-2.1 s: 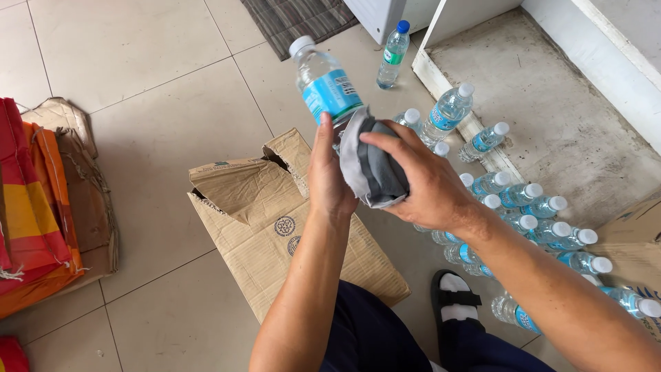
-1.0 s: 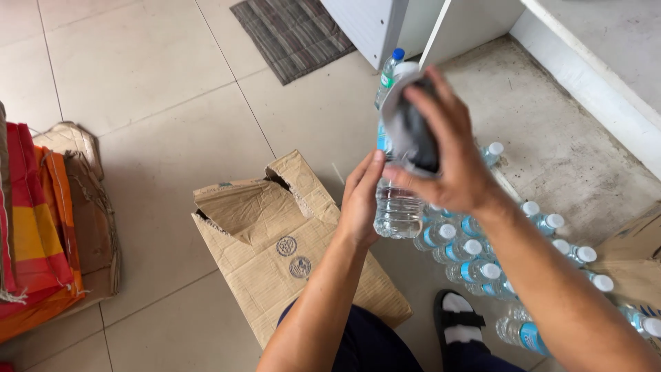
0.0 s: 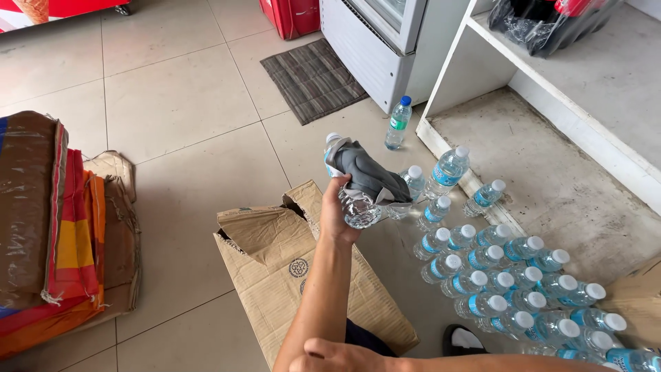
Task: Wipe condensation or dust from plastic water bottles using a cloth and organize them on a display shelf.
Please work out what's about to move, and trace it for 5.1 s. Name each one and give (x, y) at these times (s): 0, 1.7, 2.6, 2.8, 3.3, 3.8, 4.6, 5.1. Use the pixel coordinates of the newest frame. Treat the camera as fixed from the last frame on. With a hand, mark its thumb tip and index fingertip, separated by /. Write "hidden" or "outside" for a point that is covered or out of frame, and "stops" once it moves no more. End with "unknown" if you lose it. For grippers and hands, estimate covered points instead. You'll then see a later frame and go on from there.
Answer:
clear water bottle with blue label and white cap: (349, 183) (358, 185) (408, 201) (359, 177) (412, 193) (358, 163) (411, 188) (392, 165)
gray and white cloth: (370, 174) (376, 174) (422, 160) (364, 226) (434, 165) (376, 222) (419, 156) (389, 203)
left hand: (348, 174)/(357, 176) (358, 174)/(362, 180) (399, 186)/(398, 179) (325, 172)/(366, 176) (397, 201)/(397, 172) (356, 180)/(351, 165) (386, 192)/(396, 182) (364, 178)/(370, 162)
right hand: (306, 371)/outside (339, 355)/(328, 354) (399, 192)/(434, 128) (369, 267)/(364, 203) (411, 177)/(438, 143) (371, 256)/(382, 183) (400, 201)/(425, 137) (375, 237)/(401, 173)

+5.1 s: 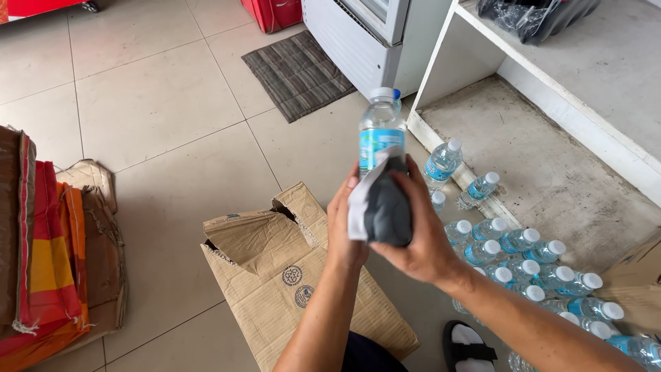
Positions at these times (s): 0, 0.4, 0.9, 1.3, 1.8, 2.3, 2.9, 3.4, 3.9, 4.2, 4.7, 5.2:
clear water bottle with blue label and white cap: (382, 163) (438, 170) (428, 186) (354, 159) (423, 184) (387, 167) (362, 164) (396, 174) (402, 190) (387, 176) (423, 180) (386, 166)
gray and white cloth: (380, 205) (472, 164) (453, 152) (362, 253) (444, 155) (393, 219) (362, 247) (376, 230) (420, 170) (374, 240) (464, 166) (369, 262)
left hand: (354, 179)/(359, 161) (425, 202)/(402, 169) (412, 198)/(411, 182) (312, 172)/(350, 163) (376, 202)/(401, 185) (351, 187)/(373, 166) (313, 180)/(360, 166) (343, 177)/(387, 170) (366, 192)/(385, 176) (333, 190)/(372, 170) (398, 202)/(401, 169) (359, 184)/(373, 164)
right hand: (367, 239)/(392, 173) (454, 155)/(457, 164) (412, 177)/(464, 120) (360, 291)/(350, 222) (419, 194)/(460, 115) (378, 248)/(385, 193) (360, 273)/(353, 218) (367, 261)/(374, 191) (399, 213)/(418, 139) (367, 266)/(362, 211) (431, 199)/(448, 185) (366, 307)/(353, 234)

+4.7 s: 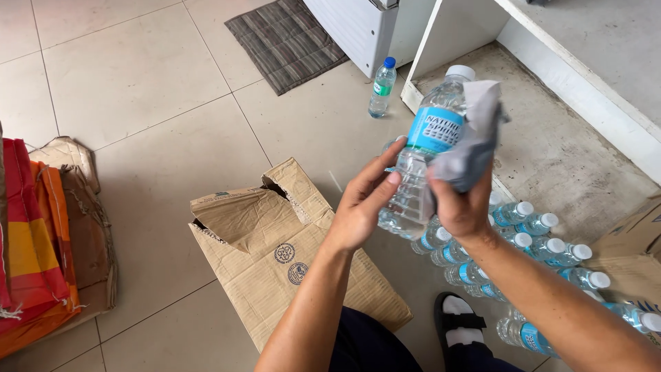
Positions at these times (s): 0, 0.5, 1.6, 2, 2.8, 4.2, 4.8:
clear water bottle with blue label and white cap: (427, 155) (386, 140) (411, 155) (397, 138) (337, 128) (427, 151) (368, 129)
gray and white cloth: (472, 139) (369, 242) (433, 126) (377, 216) (375, 205) (484, 123) (379, 225)
left hand: (400, 178)/(403, 143) (358, 160)/(372, 138) (352, 164)/(391, 148) (323, 157)/(375, 136) (315, 154)/(340, 142) (409, 190)/(401, 147) (339, 158)/(349, 138)
right hand: (435, 176)/(454, 159) (366, 288)/(352, 213) (417, 171)/(424, 100) (375, 239)/(361, 190) (372, 228)/(360, 174) (437, 158)/(440, 153) (374, 255)/(359, 195)

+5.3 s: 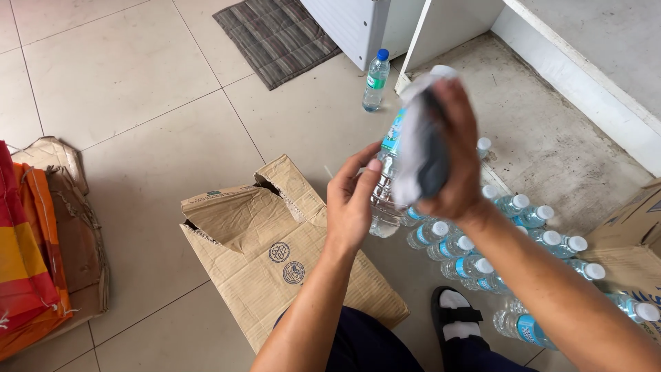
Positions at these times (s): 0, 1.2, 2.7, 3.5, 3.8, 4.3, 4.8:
clear water bottle with blue label and white cap: (403, 155) (367, 126) (391, 144) (372, 140) (369, 125) (377, 141) (385, 148)
gray and white cloth: (420, 145) (371, 225) (381, 188) (397, 190) (405, 175) (421, 168) (403, 151)
left hand: (375, 165)/(379, 144) (339, 155)/(345, 141) (330, 162)/(364, 145) (330, 164)/(346, 137) (360, 166)/(339, 132) (378, 179)/(367, 140) (362, 160)/(376, 144)
right hand: (398, 185)/(417, 109) (365, 263)/(355, 193) (376, 220)/(375, 158) (355, 219)/(371, 192) (383, 192)/(378, 156) (392, 185)/(402, 179) (367, 194)/(412, 99)

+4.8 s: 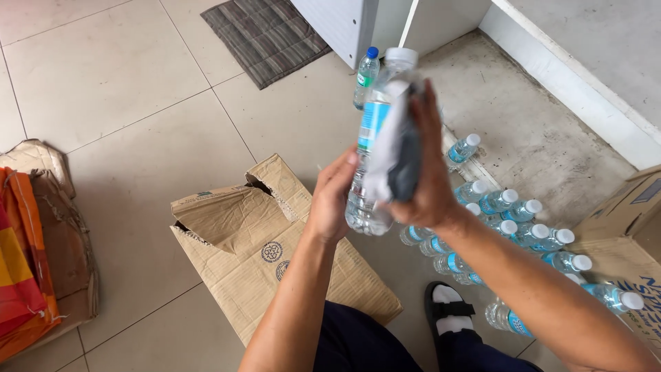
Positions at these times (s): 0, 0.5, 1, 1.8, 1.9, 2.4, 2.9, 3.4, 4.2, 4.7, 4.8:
clear water bottle with blue label and white cap: (379, 145) (373, 132) (365, 130) (365, 120) (368, 120) (420, 157) (365, 137) (415, 164) (385, 173) (363, 168) (346, 158)
gray and white cloth: (397, 147) (366, 181) (369, 178) (352, 231) (356, 224) (496, 104) (355, 238) (482, 111) (385, 159) (372, 190) (368, 223)
left hand: (355, 157)/(370, 141) (348, 174)/(355, 156) (347, 161)/(356, 140) (304, 147)/(348, 118) (318, 147)/(348, 120) (391, 188)/(396, 148) (295, 149)/(356, 125) (400, 195)/(393, 140) (358, 167)/(372, 140) (339, 153)/(367, 147) (313, 149)/(351, 149)
right hand: (361, 191)/(406, 95) (356, 237)/(367, 140) (378, 225)/(364, 138) (344, 255)/(333, 209) (350, 247)/(339, 205) (472, 149)/(485, 94) (351, 267)/(337, 223) (462, 152)/(437, 107) (390, 206)/(373, 133) (364, 218)/(350, 159) (365, 254)/(339, 208)

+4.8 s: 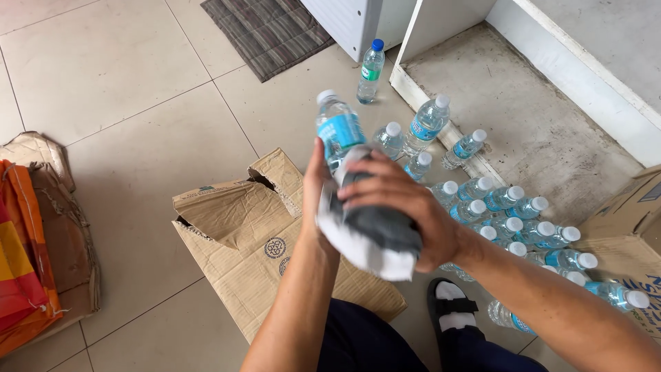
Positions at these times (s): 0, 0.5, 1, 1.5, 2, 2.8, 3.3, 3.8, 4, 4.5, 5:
clear water bottle with blue label and white cap: (347, 155) (388, 177) (353, 150) (391, 165) (370, 156) (404, 178) (406, 216) (346, 169) (316, 164) (383, 184) (347, 172)
gray and white cloth: (372, 222) (397, 157) (369, 207) (419, 135) (374, 205) (448, 121) (462, 124) (377, 177) (381, 181) (406, 125) (408, 159)
left hand: (314, 145)/(352, 146) (372, 165)/(385, 151) (326, 148)/(365, 143) (379, 159)/(376, 131) (313, 147)/(373, 142) (427, 222)/(383, 144) (420, 244)/(422, 183) (355, 152)/(350, 151) (305, 142)/(308, 141) (424, 203)/(374, 150) (401, 184)/(343, 137)
right hand: (368, 255)/(342, 206) (385, 184)/(387, 130) (371, 246)/(349, 182) (402, 158)/(414, 101) (370, 247)/(353, 183) (464, 153)/(453, 85) (447, 157)/(449, 102) (389, 191)/(373, 137) (396, 180)/(370, 141) (411, 130)/(403, 136) (410, 130)/(408, 141)

